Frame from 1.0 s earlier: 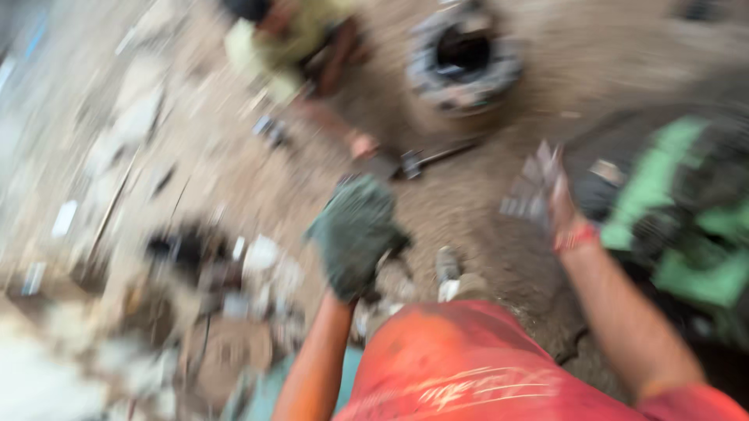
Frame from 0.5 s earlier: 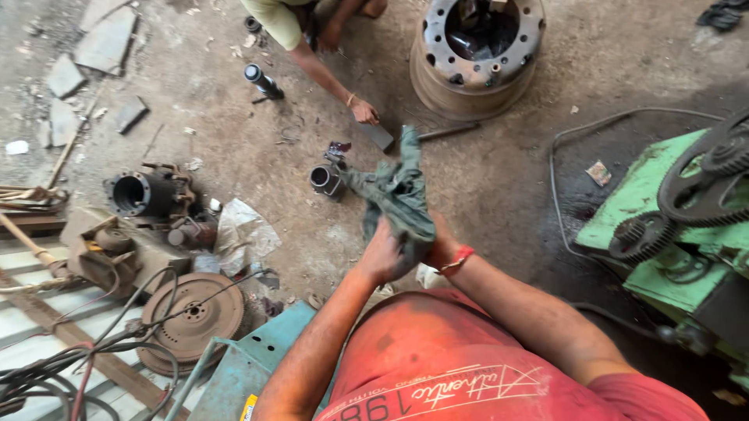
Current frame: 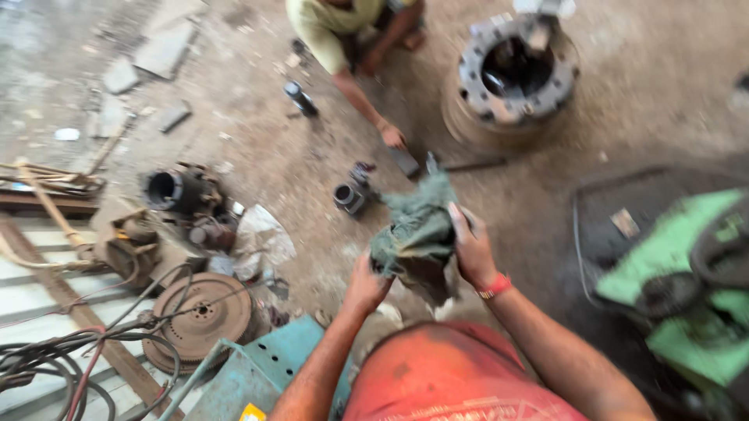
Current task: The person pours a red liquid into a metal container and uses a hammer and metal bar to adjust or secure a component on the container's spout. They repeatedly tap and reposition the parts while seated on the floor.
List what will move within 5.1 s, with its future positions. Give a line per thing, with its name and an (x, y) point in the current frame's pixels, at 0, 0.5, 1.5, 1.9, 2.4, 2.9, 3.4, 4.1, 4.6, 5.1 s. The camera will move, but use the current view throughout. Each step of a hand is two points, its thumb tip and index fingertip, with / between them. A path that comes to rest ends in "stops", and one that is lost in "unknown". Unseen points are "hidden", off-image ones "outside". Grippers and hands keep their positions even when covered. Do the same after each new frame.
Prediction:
dark green cloth rag: (417, 234) (396, 232) (433, 223) (391, 252) (418, 206) (426, 179) (399, 252) (411, 217) (402, 240) (406, 224)
left hand: (400, 262)/(391, 243) (378, 236)/(389, 230) (378, 243)/(389, 239) (383, 219)/(396, 218) (404, 193)/(419, 187) (382, 178)/(415, 170) (363, 190)/(390, 176) (314, 207)/(334, 191) (314, 203)/(352, 177) (371, 233)/(385, 206)
right hand: (448, 207)/(433, 209) (387, 253)/(383, 241) (390, 267)/(381, 211) (405, 240)/(397, 213) (414, 230)/(416, 190) (440, 154)/(432, 164) (372, 209)/(384, 201) (399, 184)/(408, 185) (391, 183)/(399, 183) (369, 168)/(385, 166)

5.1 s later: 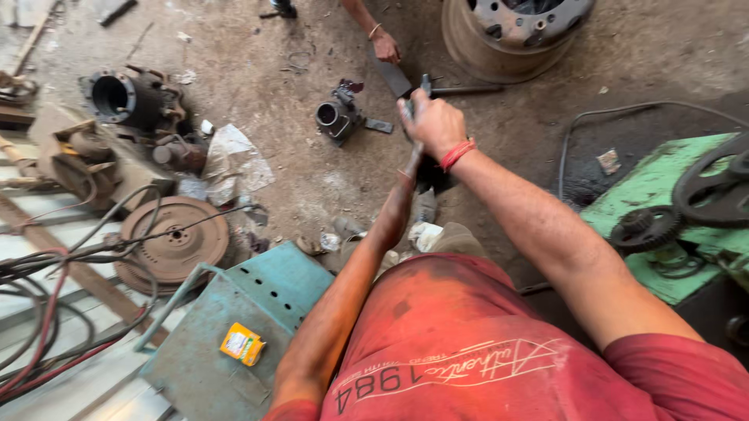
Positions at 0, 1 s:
dark green cloth rag: (431, 170) (399, 159)
left hand: (398, 174)/(413, 146) (371, 154)/(396, 145)
right hand: (400, 100)/(417, 100) (405, 160)/(394, 147)

